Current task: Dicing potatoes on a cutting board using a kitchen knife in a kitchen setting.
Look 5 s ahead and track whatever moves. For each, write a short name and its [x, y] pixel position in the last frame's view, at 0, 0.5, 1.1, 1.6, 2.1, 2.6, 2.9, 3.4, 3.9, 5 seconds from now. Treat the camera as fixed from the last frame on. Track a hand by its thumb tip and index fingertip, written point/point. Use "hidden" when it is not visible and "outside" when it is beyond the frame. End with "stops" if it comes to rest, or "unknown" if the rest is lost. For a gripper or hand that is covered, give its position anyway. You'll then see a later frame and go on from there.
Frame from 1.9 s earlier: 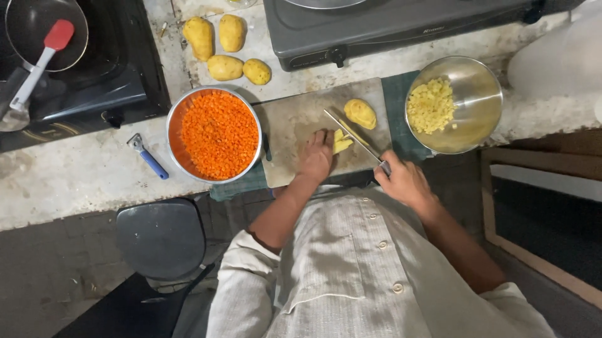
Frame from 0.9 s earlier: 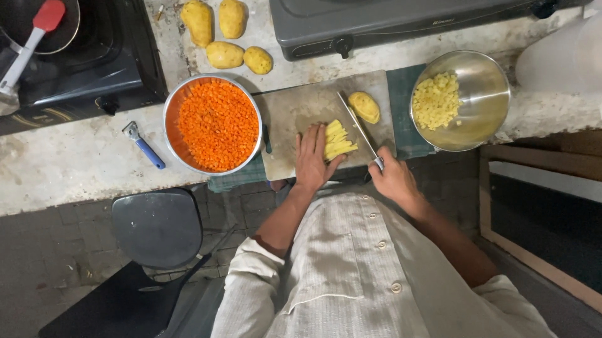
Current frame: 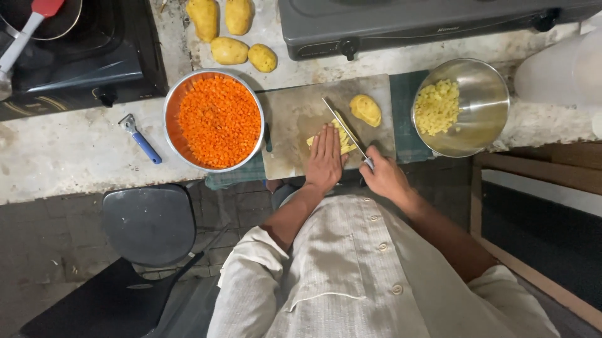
steel cleaver knife: [347, 131] [352, 133] [352, 131] [351, 128] [352, 133] [355, 118] [368, 115] [354, 142] [352, 135] [343, 125]
left hand: [348, 154]/[337, 131] [346, 147]/[330, 124] [342, 157]/[304, 137] [336, 160]/[305, 140] [330, 150]/[328, 129] [337, 146]/[333, 133] [328, 142]/[327, 129] [339, 147]/[337, 136] [343, 151]/[340, 141] [344, 146]/[340, 140]
right hand: [364, 165]/[368, 159] [369, 167]/[373, 160] [367, 165]/[371, 161] [366, 165]/[370, 159] [377, 163]/[379, 152] [378, 151]/[376, 142] [385, 155]/[386, 140] [374, 177]/[370, 161] [374, 168]/[366, 147] [365, 160]/[354, 138]

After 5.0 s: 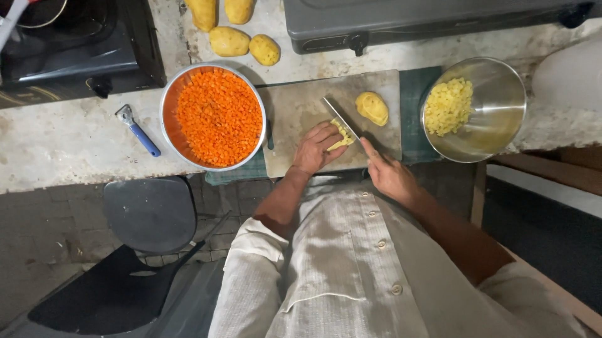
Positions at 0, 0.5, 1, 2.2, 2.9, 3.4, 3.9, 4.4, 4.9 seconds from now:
steel cleaver knife: [347, 125] [336, 116] [332, 121] [327, 123] [324, 111] [328, 122] [329, 118] [324, 113] [327, 124]
left hand: [347, 145]/[343, 139] [347, 150]/[343, 144] [346, 149]/[342, 143] [339, 151]/[336, 147] [339, 150]/[335, 146] [339, 152]/[337, 146] [339, 149]/[336, 145] [339, 152]/[335, 147] [336, 153]/[332, 148]
right hand: [369, 162]/[358, 139] [361, 153]/[348, 125] [360, 160]/[349, 130] [354, 160]/[342, 129] [350, 146]/[340, 118] [355, 158]/[345, 129] [354, 159]/[345, 130] [348, 148]/[338, 118] [351, 163]/[342, 133]

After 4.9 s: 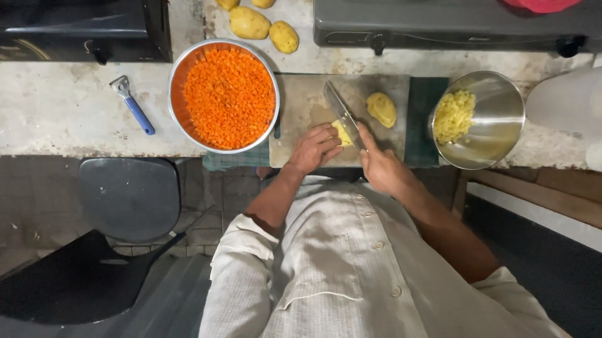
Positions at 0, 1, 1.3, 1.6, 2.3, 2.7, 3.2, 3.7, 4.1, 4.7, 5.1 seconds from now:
steel cleaver knife: [344, 115] [342, 110] [346, 117] [344, 119] [340, 108] [344, 120] [338, 115] [339, 109] [340, 117] [333, 108] [338, 112]
right hand: [364, 156]/[358, 125] [363, 145]/[356, 117] [365, 154]/[360, 126] [363, 158]/[358, 129] [358, 144]/[353, 115] [361, 157]/[356, 128] [357, 159]/[355, 132] [357, 145]/[352, 118] [358, 155]/[354, 126] [349, 149]/[347, 122] [354, 149]/[349, 120]

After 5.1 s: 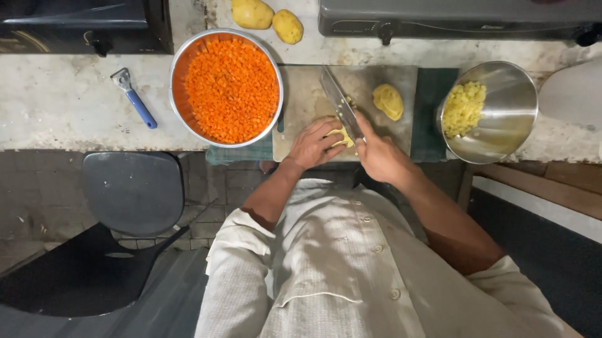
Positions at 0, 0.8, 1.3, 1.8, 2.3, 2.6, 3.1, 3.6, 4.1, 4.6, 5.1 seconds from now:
steel cleaver knife: [342, 105] [337, 106] [341, 108] [339, 111] [336, 105] [338, 104] [338, 112] [334, 106] [334, 105] [335, 112] [330, 102]
bunch of cut potato strips: [343, 136] [348, 124] [343, 131] [345, 125] [345, 125] [342, 131] [342, 127] [348, 124] [341, 134] [349, 124] [351, 122]
right hand: [358, 143]/[354, 113] [352, 150]/[352, 123] [358, 149]/[354, 118] [356, 155]/[354, 126] [352, 146]/[351, 118] [356, 144]/[352, 111] [356, 152]/[353, 124] [348, 150]/[349, 122] [352, 143]/[348, 114] [353, 155]/[350, 126] [344, 146]/[344, 117]

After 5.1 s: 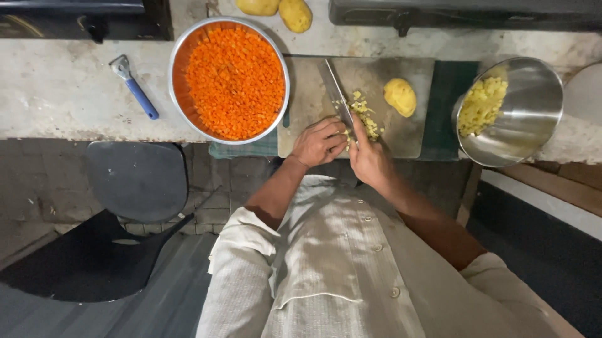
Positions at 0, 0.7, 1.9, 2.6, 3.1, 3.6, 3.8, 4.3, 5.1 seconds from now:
steel cleaver knife: [339, 98] [342, 111] [341, 108] [335, 105] [333, 99] [336, 111] [333, 109] [331, 98] [330, 111]
right hand: [352, 145]/[353, 115] [360, 155]/[358, 122] [357, 151]/[354, 118] [351, 151]/[350, 123] [351, 141]/[349, 108] [352, 159]/[351, 128] [350, 156]/[349, 128] [346, 142]/[344, 110] [345, 158]/[346, 127]

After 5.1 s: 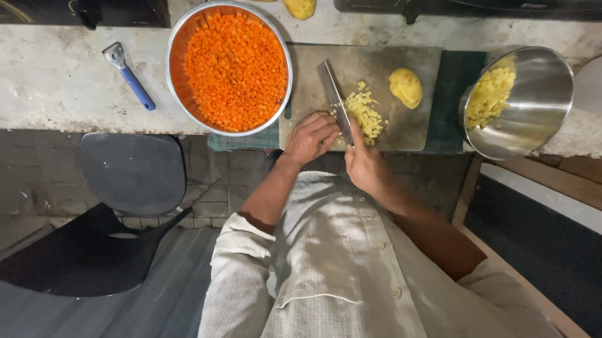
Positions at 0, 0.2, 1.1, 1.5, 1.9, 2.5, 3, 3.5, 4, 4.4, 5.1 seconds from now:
steel cleaver knife: [335, 102] [334, 96] [335, 106] [337, 94] [359, 100] [381, 83] [376, 82] [349, 105] [352, 117] [369, 126] [426, 146]
bunch of cut potato strips: [362, 115] [363, 114] [361, 117] [361, 116] [362, 134] [357, 115] [355, 119] [361, 127] [356, 113] [365, 108] [372, 125]
left hand: [340, 130]/[340, 128] [340, 130]/[340, 129] [336, 132]/[336, 132] [339, 135]/[341, 133] [353, 130]/[350, 108] [371, 144]/[370, 117] [370, 151]/[373, 126] [350, 145]/[351, 113] [399, 172]/[409, 134] [391, 158]/[399, 122] [373, 133]/[375, 96]
right hand: [350, 151]/[351, 119] [348, 143]/[350, 111] [350, 153]/[351, 123] [351, 134]/[352, 107] [382, 145]/[386, 114] [393, 136]/[399, 104] [387, 133]/[397, 103] [372, 150]/[385, 131] [382, 161]/[394, 157] [393, 173]/[404, 173] [442, 191]/[451, 173]

